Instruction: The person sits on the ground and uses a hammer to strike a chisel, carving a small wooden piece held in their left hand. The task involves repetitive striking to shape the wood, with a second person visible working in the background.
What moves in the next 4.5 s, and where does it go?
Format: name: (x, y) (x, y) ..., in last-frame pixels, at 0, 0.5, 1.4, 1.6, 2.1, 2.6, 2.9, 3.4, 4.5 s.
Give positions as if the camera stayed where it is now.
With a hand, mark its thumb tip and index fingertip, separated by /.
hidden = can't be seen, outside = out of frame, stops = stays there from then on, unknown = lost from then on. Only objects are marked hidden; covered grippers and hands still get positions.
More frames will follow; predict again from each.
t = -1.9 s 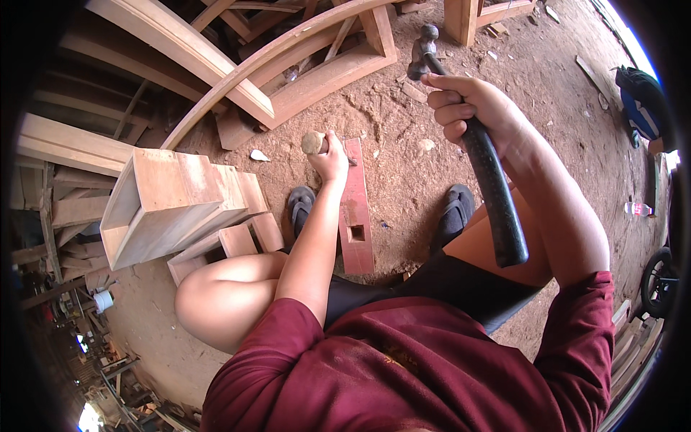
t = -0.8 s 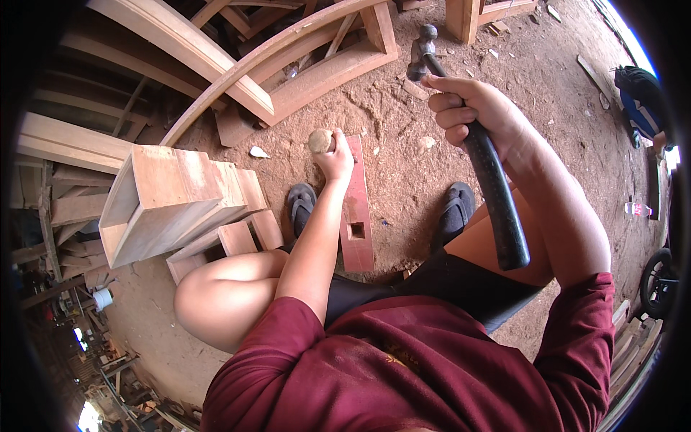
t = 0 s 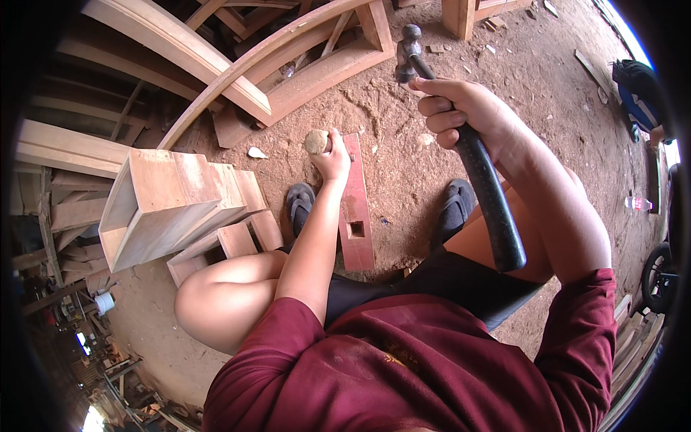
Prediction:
ball-peen hammer with black handle: (472, 148) (468, 148) (334, 103) (361, 141) (428, 164) (429, 160) (428, 159) (428, 160) (364, 122)
chisel with round wooden handle: (322, 144) (322, 144) (340, 146) (347, 151) (328, 147) (324, 146) (325, 147) (324, 146) (332, 148)
left hand: (333, 129)/(337, 135) (334, 130)/(336, 134) (354, 133)/(354, 135) (357, 134)/(358, 138) (336, 131)/(340, 138) (335, 133)/(339, 140) (338, 132)/(342, 139) (336, 131)/(341, 140) (346, 134)/(347, 141)
right hand: (420, 84)/(426, 90) (418, 86)/(421, 91) (352, 127)/(357, 114) (373, 152)/(376, 138) (366, 124)/(378, 125) (370, 118)/(380, 119) (368, 117)/(380, 120) (366, 119)/(381, 121) (372, 134)/(375, 120)

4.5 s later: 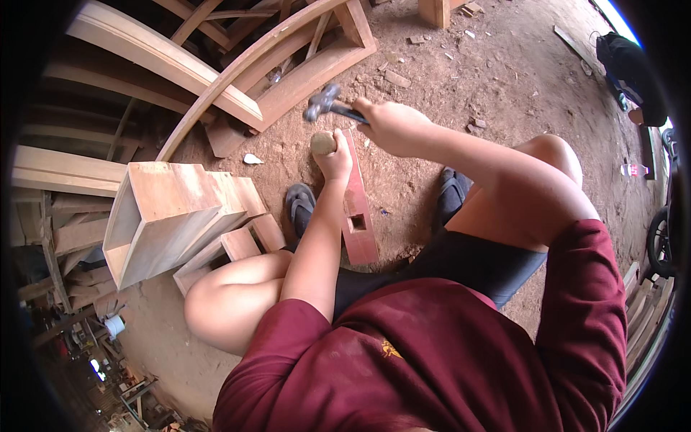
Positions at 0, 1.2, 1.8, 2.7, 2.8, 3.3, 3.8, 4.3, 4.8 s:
ball-peen hammer with black handle: (354, 114) (363, 87) (335, 118) (423, 141) (424, 140) (329, 95) (421, 152) stops
right hand: (363, 124)/(364, 111) (353, 98)/(363, 89) (353, 137)/(350, 121) (365, 109)/(373, 108) (366, 106)/(374, 106) (348, 122)/(350, 105) (358, 116)/(363, 106) stops

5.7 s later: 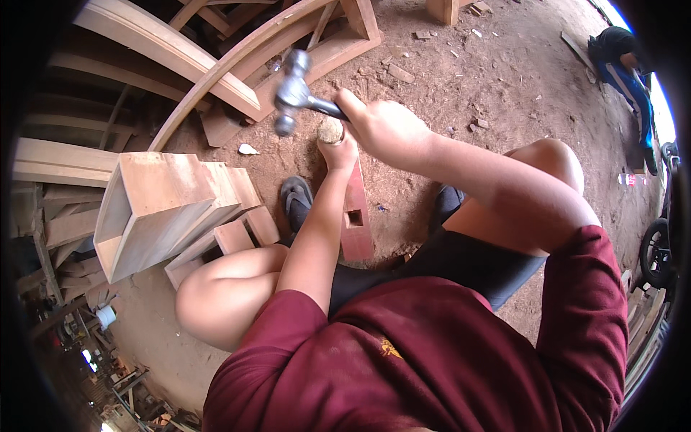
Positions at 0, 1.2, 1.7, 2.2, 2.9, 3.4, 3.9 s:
ball-peen hammer with black handle: (331, 109) (431, 148) (429, 145) (430, 146) (429, 148) (428, 149) (329, 112)
chisel with round wooden handle: (331, 133) (318, 141) (316, 136) (318, 138) (317, 138) (316, 139) (325, 139)
left hand: (346, 122)/(344, 120) (329, 125)/(331, 130) (327, 123)/(325, 129) (328, 125)/(326, 129) (327, 124)/(326, 129) (327, 126)/(326, 130) (335, 127)/(337, 130)
right hand: (359, 125)/(354, 111) (366, 112)/(374, 106) (366, 111)/(373, 104) (366, 113)/(373, 105) (365, 114)/(373, 107) (363, 115)/(372, 110) (363, 133)/(359, 117)

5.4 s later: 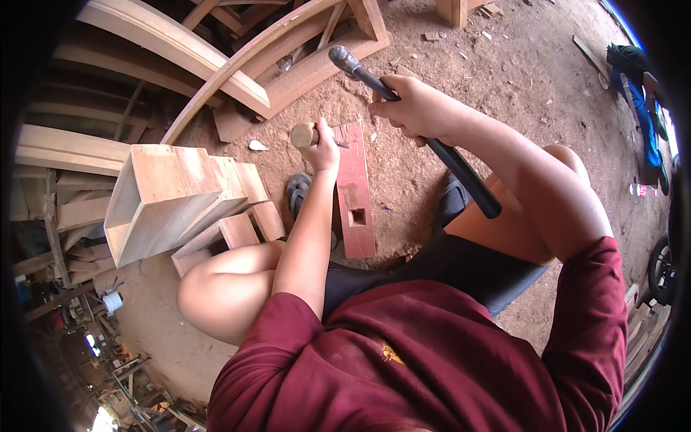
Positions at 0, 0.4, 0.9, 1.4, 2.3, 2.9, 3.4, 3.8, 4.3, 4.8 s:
ball-peen hammer with black handle: (434, 143) (434, 148) (429, 149) (344, 76) (434, 153) (429, 146) (426, 145) (424, 146) (431, 153) (349, 124)
chisel with round wooden handle: (310, 136) (322, 140) (325, 137) (336, 140) (320, 137) (323, 132) (325, 131) (325, 132) (328, 134) (342, 137)
left hand: (323, 118)/(327, 127) (334, 124)/(336, 131) (335, 123)/(340, 129) (348, 125)/(353, 131) (331, 123)/(336, 131) (335, 117)/(339, 123) (337, 117)/(341, 123) (336, 118)/(341, 124) (339, 120)/(344, 127) (360, 124)/(356, 120)
right hand: (374, 109)/(383, 110) (371, 109)/(378, 109) (361, 113)/(370, 110) (338, 95)/(352, 83) (370, 119)/(385, 123) (359, 106)/(377, 116) (355, 103)/(374, 112) (353, 106)/(373, 114) (346, 106)/(365, 105) (361, 131)/(373, 119)

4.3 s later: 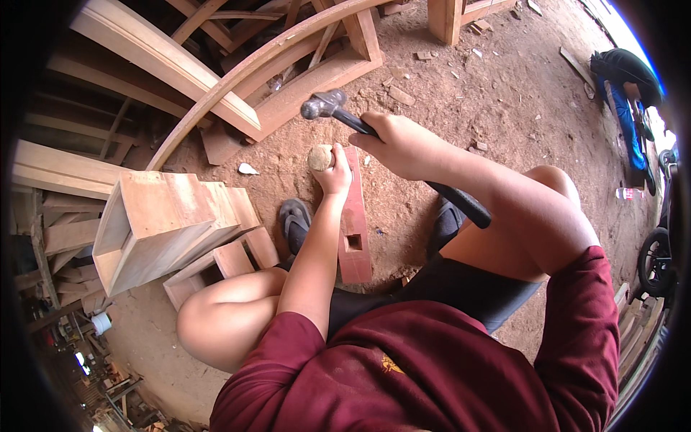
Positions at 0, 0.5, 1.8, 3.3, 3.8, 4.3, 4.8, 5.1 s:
ball-peen hammer with black handle: (436, 186) (352, 154) (435, 175) (436, 178) (436, 179) (355, 129) (340, 141) (348, 140)
chisel with round wooden handle: (324, 159) (338, 162) (323, 168) (323, 168) (324, 168) (325, 169) (337, 167) (340, 168)
left hand: (335, 145)/(340, 152) (357, 149)/(352, 145) (334, 153)/(336, 159) (334, 154)/(337, 161) (334, 154)/(336, 160) (337, 156)/(340, 159) (354, 156)/(350, 150) (356, 158)/(355, 155)
right hand: (353, 138)/(370, 136) (365, 162)/(376, 149) (370, 142)/(382, 141) (370, 149)/(380, 142) (371, 150)/(380, 145) (353, 147)/(365, 135) (367, 169)/(357, 147) (356, 161)/(367, 147)

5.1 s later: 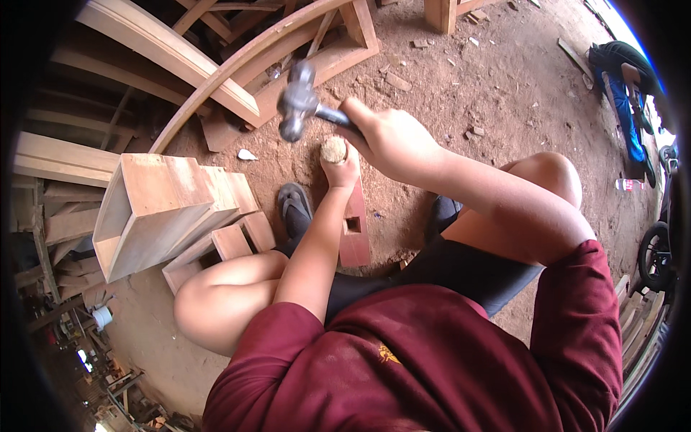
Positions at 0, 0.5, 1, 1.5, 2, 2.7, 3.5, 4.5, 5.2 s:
ball-peen hammer with black handle: (339, 118) (377, 122) (425, 148) (342, 115) (358, 129) (427, 155) stops
chisel with round wooden handle: (335, 151) (318, 146) (319, 142) (326, 136) (333, 142) (320, 155) stops
left hand: (350, 141)/(349, 138) (326, 131)/(329, 138) (329, 127)/(334, 134) (341, 127)/(342, 133) (346, 129)/(347, 134) (332, 138)/(334, 146) (330, 135)/(331, 144) stops
right hand: (347, 138)/(358, 124) (368, 137)/(375, 129) (363, 116)/(374, 114) (355, 127)/(362, 112) (376, 140)/(372, 124) (356, 107)/(372, 120) (358, 102)/(372, 115) (356, 105)/(372, 116) (354, 108)/(371, 118)

